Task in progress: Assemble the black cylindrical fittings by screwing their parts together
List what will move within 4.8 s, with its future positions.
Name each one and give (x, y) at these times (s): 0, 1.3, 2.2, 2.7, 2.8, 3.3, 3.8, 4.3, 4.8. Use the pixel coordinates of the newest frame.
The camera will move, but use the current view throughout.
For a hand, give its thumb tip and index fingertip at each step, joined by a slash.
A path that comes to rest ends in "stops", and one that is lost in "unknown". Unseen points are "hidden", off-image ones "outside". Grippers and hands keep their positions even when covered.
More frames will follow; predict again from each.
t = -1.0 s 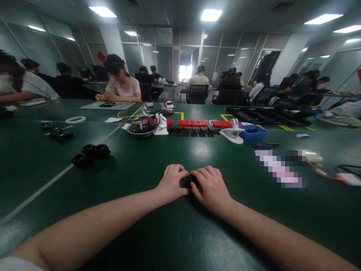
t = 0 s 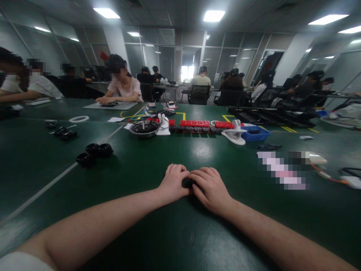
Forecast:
right hand: (194, 185)/(187, 177) (202, 186)/(200, 190) (192, 184)/(197, 177) (195, 183)/(193, 174) (196, 183)/(193, 174) (195, 184)/(193, 175) (196, 184)/(193, 175) (194, 187)/(188, 180) (196, 191)/(190, 188)

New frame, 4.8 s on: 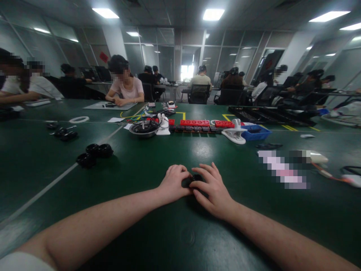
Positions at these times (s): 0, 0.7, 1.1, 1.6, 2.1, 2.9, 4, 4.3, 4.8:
right hand: (196, 191)/(190, 188) (202, 185)/(201, 188) (202, 181)/(202, 181) (194, 187)/(198, 175) (194, 184)/(195, 175) (193, 184)/(193, 176) (194, 189)/(192, 191) (199, 188)/(197, 190) (203, 183)/(201, 183)

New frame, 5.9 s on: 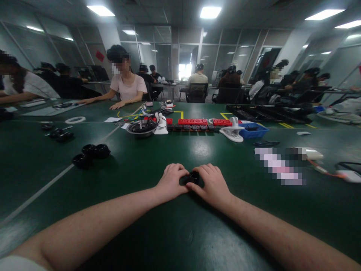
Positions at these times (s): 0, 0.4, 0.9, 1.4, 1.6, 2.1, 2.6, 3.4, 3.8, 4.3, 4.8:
right hand: (190, 184)/(193, 173) (192, 182)/(192, 174) (192, 184)/(188, 174) (190, 183)/(194, 174) (193, 183)/(190, 174) (193, 187)/(186, 179) (196, 189)/(191, 189) (194, 183)/(198, 178) (189, 185)/(194, 175) (191, 182)/(192, 173) (192, 183)/(188, 174)

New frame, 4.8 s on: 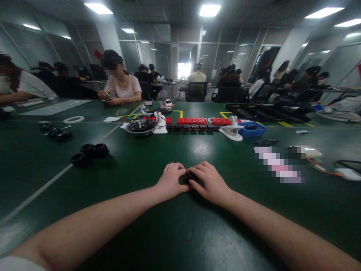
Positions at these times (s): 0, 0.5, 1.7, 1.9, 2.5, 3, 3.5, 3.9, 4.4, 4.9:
black round screw cap: (192, 177) (193, 177) (194, 176) (193, 176) (193, 176) (194, 177) (193, 177) (194, 177) (196, 172) (203, 163)
right hand: (191, 182)/(187, 173) (193, 183)/(186, 174) (195, 189)/(191, 189) (197, 186)/(193, 187) (195, 179)/(199, 178) (188, 187)/(192, 173) (190, 184)/(191, 166) (189, 186)/(189, 169) (192, 179)/(192, 168) (202, 170)/(200, 154)

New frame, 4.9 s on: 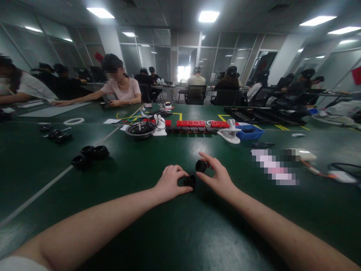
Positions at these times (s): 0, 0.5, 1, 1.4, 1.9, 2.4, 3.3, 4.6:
black cylindrical fitting body: (188, 181) (188, 181) (188, 180) (188, 180) (184, 176) (162, 160) (96, 165) (94, 165)
black round screw cap: (201, 166) (206, 167) (204, 177) stops
left hand: (192, 189)/(189, 178) (192, 189)/(188, 178) (191, 189)/(187, 178) (192, 189)/(188, 177) (190, 181)/(184, 173) (167, 163)/(160, 159) (107, 165)/(96, 164) (106, 165)/(92, 159)
right hand: (200, 172)/(199, 156) (203, 172)/(205, 161) (200, 183)/(198, 174) stops

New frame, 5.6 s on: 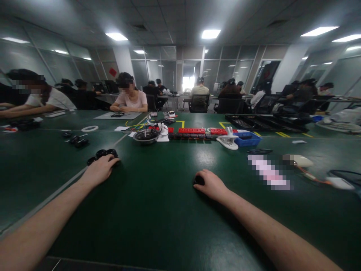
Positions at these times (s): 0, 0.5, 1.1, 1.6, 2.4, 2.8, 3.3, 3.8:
black cylindrical fitting body: (115, 163) (115, 162) (105, 165) stops
black round screw cap: (199, 180) (199, 180) (199, 180) (199, 180) (200, 179) (213, 172) (215, 170) (215, 170)
black fitting ring: hidden hidden hidden hidden hidden (196, 180) (202, 188) (190, 175)
left hand: (112, 169)/(119, 160) (121, 167)/(119, 162) (108, 164)/(113, 164) (110, 162)/(113, 162) (196, 187)/(195, 168) (195, 188)/(202, 177) (205, 199)/(213, 183) (190, 181)/(194, 173)
right hand: (195, 186)/(196, 179) (195, 186)/(195, 179) (195, 186)/(195, 178) (195, 186)/(195, 179) (196, 188)/(196, 162) (206, 184)/(209, 158) (208, 179)/(210, 159) (208, 178)/(209, 162)

